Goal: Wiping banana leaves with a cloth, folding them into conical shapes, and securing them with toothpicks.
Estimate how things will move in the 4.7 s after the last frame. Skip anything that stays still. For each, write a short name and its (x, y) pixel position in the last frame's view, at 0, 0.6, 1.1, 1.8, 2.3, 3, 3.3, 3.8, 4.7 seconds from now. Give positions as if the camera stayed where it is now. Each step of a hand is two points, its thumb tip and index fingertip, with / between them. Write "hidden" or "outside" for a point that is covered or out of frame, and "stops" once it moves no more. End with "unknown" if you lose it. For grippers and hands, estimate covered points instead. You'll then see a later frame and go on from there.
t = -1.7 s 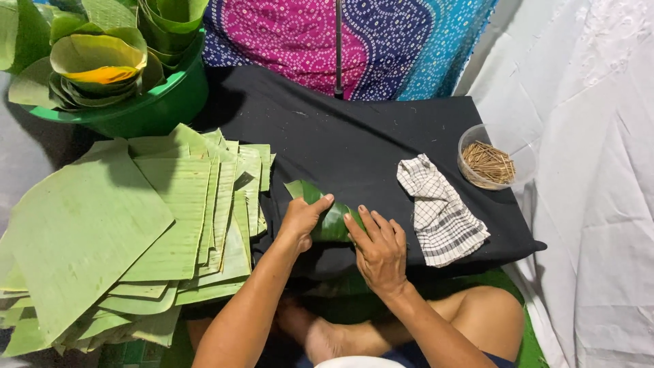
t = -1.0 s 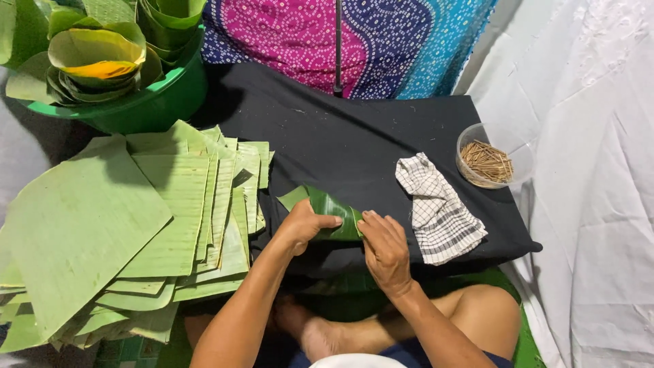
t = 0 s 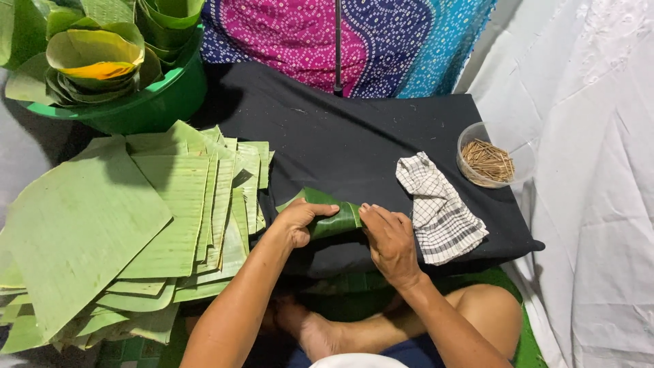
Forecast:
green banana leaf cone: (329, 216) (330, 214) (342, 175) (344, 174) (342, 175) (394, 163) (461, 150) (462, 137) (454, 142)
left hand: (336, 211)/(328, 205) (334, 202)/(324, 197) (348, 213)/(320, 192) (360, 212)/(348, 192) (347, 199)/(343, 188) (396, 192)/(386, 182) (462, 179)/(448, 168) (464, 165)/(450, 157) (458, 169)/(441, 161)
right hand: (363, 223)/(355, 208) (369, 221)/(354, 211) (376, 217)/(379, 196) (373, 229)/(373, 213) (393, 229)/(389, 220) (499, 182)/(501, 176) (488, 197)/(490, 190) (506, 182)/(504, 179) (505, 172)/(502, 164)

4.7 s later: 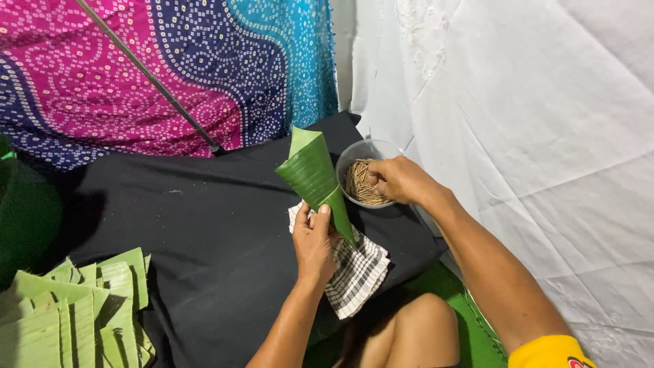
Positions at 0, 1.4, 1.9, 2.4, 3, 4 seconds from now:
green banana leaf cone: (316, 180) (213, 242) (195, 257) (192, 265) (192, 268) (211, 271)
wooden toothpick: hidden (232, 294) (217, 314) (215, 306) (219, 311) (216, 315)
left hand: (324, 209)/(314, 200) (228, 282)/(220, 265) (217, 310)/(202, 285) (209, 304)/(197, 284) (225, 303)/(183, 290) (216, 304)/(205, 283)
right hand: (377, 191)/(373, 183) (247, 302)/(234, 297) (231, 321)/(221, 312) (230, 314)/(224, 306) (224, 308)/(222, 302) (224, 316)/(220, 314)

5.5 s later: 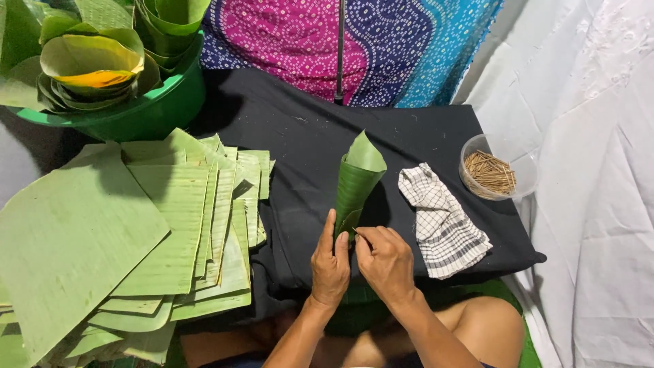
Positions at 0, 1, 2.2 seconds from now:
green banana leaf cone: (356, 187) (358, 193) (338, 217)
wooden toothpick: (354, 229) (350, 233) (357, 255)
left hand: (345, 239)/(332, 213) (347, 237)/(312, 205) (344, 242)/(348, 234)
right hand: (365, 239)/(360, 232) (357, 239)/(351, 234) (370, 256)/(363, 256)

